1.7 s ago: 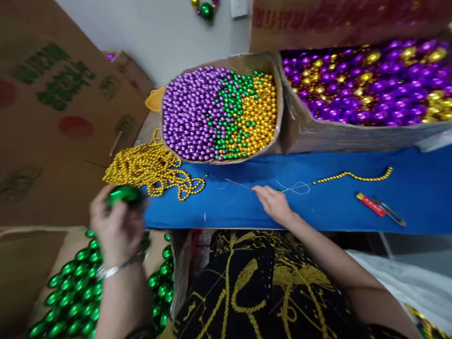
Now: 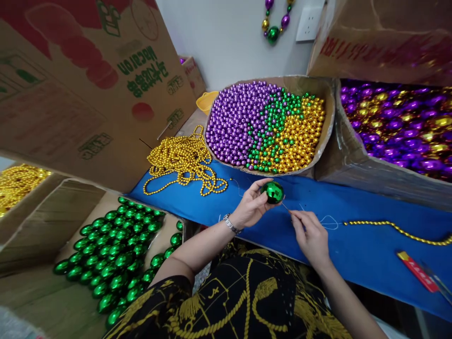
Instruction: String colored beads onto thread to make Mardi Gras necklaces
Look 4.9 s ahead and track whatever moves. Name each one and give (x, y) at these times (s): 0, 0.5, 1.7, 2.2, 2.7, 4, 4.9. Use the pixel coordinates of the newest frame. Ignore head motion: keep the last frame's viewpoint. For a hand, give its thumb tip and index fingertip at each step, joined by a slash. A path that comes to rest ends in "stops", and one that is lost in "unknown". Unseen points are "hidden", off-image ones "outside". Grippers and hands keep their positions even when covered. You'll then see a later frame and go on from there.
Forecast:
long beading needle: (286, 207) (289, 209) (293, 189) (293, 185) (290, 215) (310, 195) (295, 201)
large green bead: (273, 193) (277, 195) (301, 203) (301, 200) (286, 209) (327, 205) (315, 215)
gold oval bead: hidden hidden (300, 219) (301, 221) hidden (331, 217) (331, 217)
small gold bead: hidden hidden hidden (290, 171) (287, 194) hidden hidden
left hand: (268, 195)/(272, 181) (274, 199)/(277, 182) (281, 165)/(286, 165) (290, 172)/(293, 167) (290, 194)/(286, 187) (432, 146)/(444, 140) (296, 187)/(288, 176)
right hand: (294, 218)/(288, 211) (296, 218)/(291, 213) (310, 216)/(306, 214) (310, 217)/(306, 213) (293, 222)/(291, 219) (322, 215)/(312, 208) (306, 219)/(299, 210)

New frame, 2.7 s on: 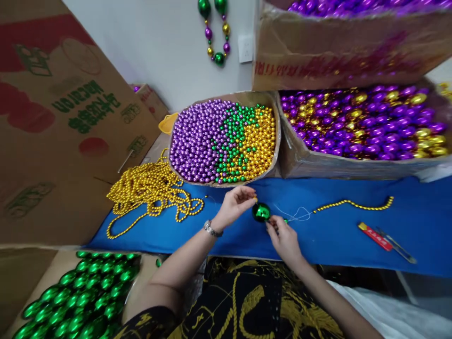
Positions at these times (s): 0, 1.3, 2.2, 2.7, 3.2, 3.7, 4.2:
long beading needle: (266, 218) (278, 194) (266, 203) (267, 207) (268, 208) (267, 208) (261, 193)
large green bead: (261, 213) (294, 200) (286, 212) (286, 212) (286, 212) (286, 212) hidden
purple oval bead: hidden hidden (253, 192) (252, 197) (253, 201) (250, 198) (272, 204)
left hand: (257, 199)/(254, 193) (348, 135)/(354, 129) (257, 192)/(251, 183) (256, 200)/(251, 189) (259, 209)/(255, 192) (255, 203)/(250, 191) (248, 169)/(248, 166)
right hand: (270, 224)/(267, 222) (292, 210)/(283, 206) (279, 218)/(271, 212) (277, 219)/(271, 214) (278, 218)/(271, 215) (277, 220)/(270, 216) (279, 216)/(274, 211)

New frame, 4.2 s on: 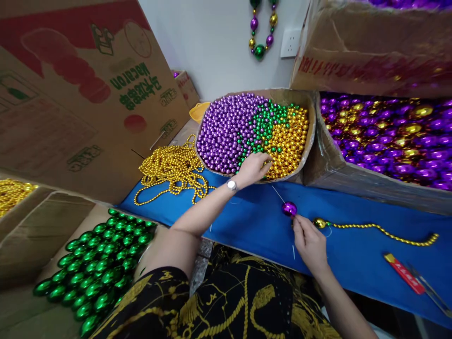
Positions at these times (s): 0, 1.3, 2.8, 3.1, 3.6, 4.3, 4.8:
long beading needle: (280, 196) (278, 199) (300, 198) (319, 192) (333, 186) (307, 183) (304, 189)
large green bead: hidden hidden (318, 229) (321, 225) (332, 227) (317, 224) (309, 221)
purple oval bead: (290, 209) (288, 212) (310, 212) (330, 213) (342, 208) (318, 201) (313, 204)
gold oval bead: hidden hidden hidden hidden (367, 108) (306, 160) (303, 174)
small green bead: hidden (270, 185) (299, 184) (325, 203) (338, 197) (312, 191) (307, 194)
left hand: (271, 169)/(272, 166) (270, 184)/(272, 181) (306, 185)/(298, 184) (351, 162)/(353, 141) (351, 128)/(359, 121) (306, 156)/(304, 151) (308, 181)/(303, 168)
right hand: (295, 223)/(290, 217) (294, 225)/(289, 218) (323, 227)/(318, 218) (333, 224)/(328, 217) (345, 222)/(336, 216) (324, 216)/(320, 208) (318, 215)/(314, 209)

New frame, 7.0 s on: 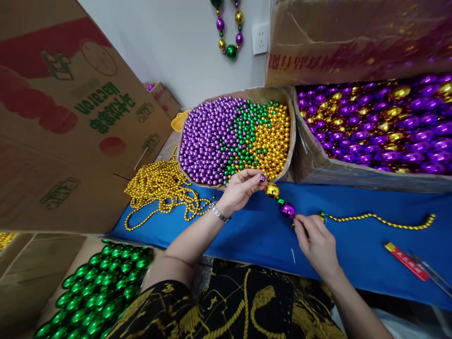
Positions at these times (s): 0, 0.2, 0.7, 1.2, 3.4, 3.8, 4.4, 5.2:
long beading needle: (278, 198) (277, 198) (276, 211) (272, 205) (343, 203) (289, 214) (263, 228) (272, 232)
large green bead: hidden hidden (298, 223) hidden (276, 204) stops
large green oval bead: hidden hidden hidden hidden hidden (118, 253) (234, 202) (252, 220)
purple oval bead: (287, 210) (287, 211) (280, 220) hidden (257, 202) stops
gold oval bead: (273, 191) (272, 192) (274, 213) (274, 216) (256, 213) stops
small green bead: (281, 202) (280, 202) hidden hidden (250, 209) (250, 209) hidden hidden
small purple bead: (263, 178) (262, 179) (271, 209) hidden (261, 219) stops
left hand: (260, 176)/(262, 173) (262, 177)/(263, 174) (275, 200)/(274, 198) (267, 197)/(268, 196) unknown
right hand: (295, 222)/(293, 217) (296, 223)/(294, 217) (296, 223)/(292, 214) (281, 215)/(275, 210) (330, 236)/(327, 226) (294, 243)/(290, 235) (279, 252)/(272, 244) (283, 247)/(275, 239)

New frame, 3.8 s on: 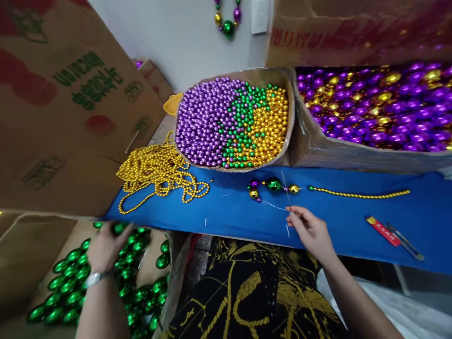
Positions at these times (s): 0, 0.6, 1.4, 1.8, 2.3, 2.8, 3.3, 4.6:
long beading needle: (287, 191) (263, 203) (271, 207) (274, 208) (277, 183) (284, 183) (283, 179) hidden
large green oval bead: (119, 228) (236, 177) (253, 193) (261, 195) (288, 199) (293, 196) (293, 193) (318, 208)
left hand: (145, 223)/(141, 223) (231, 173)/(237, 165) (260, 209)/(252, 178) (265, 217)/(261, 182) (266, 148)/(270, 151) (268, 148)/(270, 151) (276, 160)/(277, 158) (387, 143)/(390, 138)
right hand: (291, 216)/(287, 210) (278, 223)/(271, 217) (280, 219)/(274, 213) (281, 218)/(275, 214) (298, 215)/(293, 212) (303, 213)/(297, 209) (304, 212)/(298, 207) (326, 206)/(317, 200)

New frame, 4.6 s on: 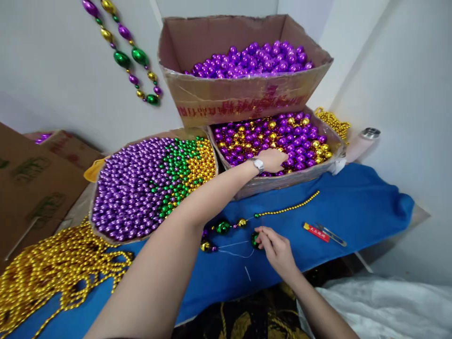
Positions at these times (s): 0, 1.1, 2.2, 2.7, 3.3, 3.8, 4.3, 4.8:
long beading needle: hidden (231, 228) (224, 218) (227, 218) (249, 207) (250, 203) (233, 206) (228, 212)
large green oval bead: (257, 240) (246, 252) (245, 249) (248, 251) (262, 237) (263, 232) (254, 238) (252, 242)
purple oval bead: hidden (206, 222) (238, 228) (241, 229) (262, 221) (262, 215) (249, 219) (245, 222)
gold oval bead: hidden hidden hidden hidden hidden (234, 141) (213, 200) (207, 205)
small green bead: hidden hidden hidden (209, 210) (255, 214) (256, 209) (241, 213) (237, 217)
left hand: (282, 167)/(284, 162) (209, 225)/(215, 211) (198, 192)/(201, 188) (208, 213)/(212, 205) (233, 144)/(236, 144) (237, 146)/(238, 141) (216, 204)/(218, 192) (211, 211)/(215, 197)
right hand: (262, 235)/(255, 231) (246, 243)/(241, 236) (246, 242)/(242, 236) (248, 242)/(244, 235) (268, 231)/(263, 227) (269, 227)/(264, 223) (256, 232)/(253, 226) (253, 233)/(250, 228)

